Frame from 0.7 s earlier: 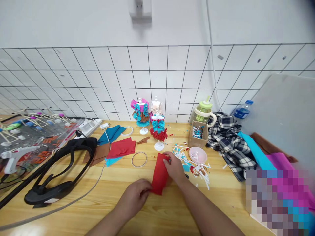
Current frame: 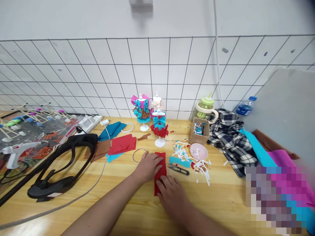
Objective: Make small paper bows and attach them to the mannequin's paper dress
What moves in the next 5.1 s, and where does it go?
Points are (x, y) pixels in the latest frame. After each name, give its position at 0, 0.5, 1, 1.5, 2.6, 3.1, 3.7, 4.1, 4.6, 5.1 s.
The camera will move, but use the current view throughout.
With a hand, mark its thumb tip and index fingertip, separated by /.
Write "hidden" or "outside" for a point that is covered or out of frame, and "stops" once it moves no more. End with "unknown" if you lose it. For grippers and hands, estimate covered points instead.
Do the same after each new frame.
red paper strip: (160, 174) (163, 179) stops
thin white tape roll: (140, 155) (140, 155) (140, 155) (140, 155) (138, 155) (157, 165) (157, 164) (158, 164) (158, 164) (157, 167)
left hand: (160, 165)/(164, 160) (151, 153)/(153, 150) (170, 167)/(169, 169) (164, 164)/(164, 169) (138, 161)/(139, 159) (158, 176)/(161, 171) (158, 176)/(163, 172) (158, 174)/(162, 171) (161, 174)/(162, 176) (162, 175)/(168, 172)
right hand: (158, 193)/(156, 182) (161, 200)/(158, 189) (181, 166)/(176, 167) (171, 165)/(168, 166) (187, 158)/(181, 151) (162, 174)/(162, 160) (164, 172)/(164, 167) (164, 172)/(162, 169) (166, 173)/(163, 165) (167, 173)/(166, 162)

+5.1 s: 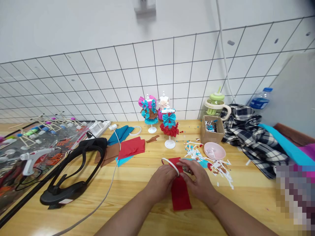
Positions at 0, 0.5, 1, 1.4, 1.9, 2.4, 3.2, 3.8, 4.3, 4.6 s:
thin white tape roll: (170, 167) (170, 167) (170, 171) (170, 170) (167, 173) (166, 170) (173, 178) (172, 175) (168, 174) (168, 174)
left hand: (177, 177)/(183, 173) (173, 179)/(175, 180) (175, 184)/(174, 181) (171, 183)/(175, 184) (173, 189)/(169, 188) (170, 184)/(169, 183) (166, 181)/(166, 192) (169, 183)/(173, 187) (169, 186)/(173, 184) (170, 185)/(171, 185)
right hand: (183, 174)/(180, 162) (181, 178)/(176, 177) (179, 179)/(178, 167) (177, 179)/(176, 164) (174, 182)/(175, 173) (176, 186)/(175, 179) (182, 176)/(180, 180) (183, 174)/(179, 168) (175, 181)/(178, 174) (176, 179)/(181, 171)

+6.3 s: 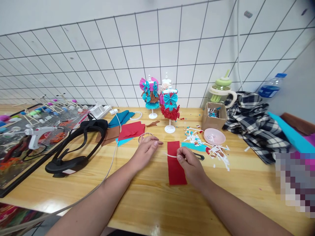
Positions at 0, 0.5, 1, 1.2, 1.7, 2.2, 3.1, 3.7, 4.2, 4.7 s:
short white tape strip: (172, 156) (172, 155) (172, 147) (175, 149) (173, 152) (169, 153) (176, 154) (176, 155) (177, 154) (178, 154)
left hand: (157, 143)/(163, 144) (166, 155)/(166, 157) (165, 151)/(172, 148) (166, 154)/(176, 150) (171, 157)/(172, 156) (169, 154)/(170, 154) (172, 158)/(171, 159) (170, 160)/(172, 164) (175, 162)/(174, 162) (173, 162)/(175, 162)
right hand: (178, 155)/(178, 159) (179, 152)/(180, 157) (176, 155)/(174, 151) (177, 155)/(175, 152) (172, 157)/(169, 158) (172, 159)/(166, 154) (176, 156)/(177, 143) stops

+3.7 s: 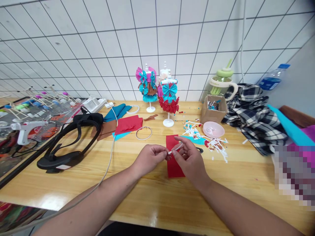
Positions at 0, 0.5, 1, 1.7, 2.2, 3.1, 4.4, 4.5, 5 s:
left hand: (169, 154)/(171, 158) (174, 155)/(173, 156) (172, 156)/(174, 156) (171, 155)/(171, 157) (172, 155)/(175, 159) (169, 153)/(168, 157) (169, 154)/(168, 158) (169, 154)/(168, 158) (165, 148)/(165, 149)
right hand: (174, 151)/(174, 138) (174, 150)/(175, 139) (174, 150)/(176, 139) (173, 153)/(174, 141) (174, 152)/(175, 140) (171, 153)/(170, 149) (170, 154)/(168, 153) (170, 154)/(169, 154) (176, 149)/(177, 152)

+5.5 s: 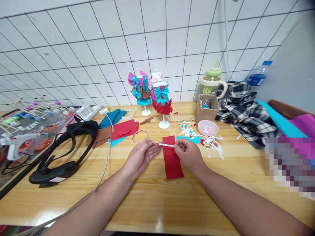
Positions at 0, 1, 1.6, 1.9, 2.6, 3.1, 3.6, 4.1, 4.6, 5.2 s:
short white tape strip: (166, 145) (168, 144) (165, 147) (161, 149) (164, 150) (161, 152) (164, 157) (167, 155) (168, 155) (163, 147)
left hand: (154, 143)/(153, 144) (157, 147)/(152, 140) (156, 145)/(150, 139) (151, 143)/(146, 137) (161, 146)/(167, 147) (162, 152)/(161, 158) (162, 160)/(162, 166) (169, 156)/(169, 163) (171, 156)/(170, 165) (154, 146)/(158, 142)
right hand: (175, 147)/(176, 149) (176, 146)/(176, 148) (175, 148)/(176, 149) (170, 154)/(171, 156) (168, 157)/(169, 159) (167, 155)/(165, 146) (169, 156)/(167, 157) (173, 148)/(173, 149) (174, 146)/(175, 146) (185, 135)/(187, 136)

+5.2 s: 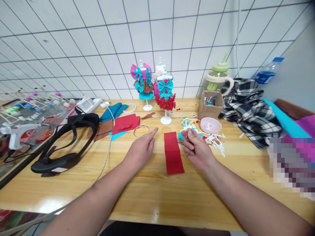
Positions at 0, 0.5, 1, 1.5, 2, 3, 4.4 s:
short white tape strip: (165, 142) (161, 137) (168, 145) (170, 146) stops
left hand: (156, 141)/(160, 137) (164, 144)/(165, 140) (168, 153)/(170, 146) (167, 154)/(170, 147) (167, 154)/(170, 148) (169, 156)/(172, 149) (174, 152)/(174, 153)
right hand: (188, 130)/(189, 132) (179, 139)/(178, 139) (175, 141)/(173, 141) (176, 140)/(176, 141) (176, 140)/(176, 141) (177, 140)/(178, 139) (173, 146)/(182, 140)

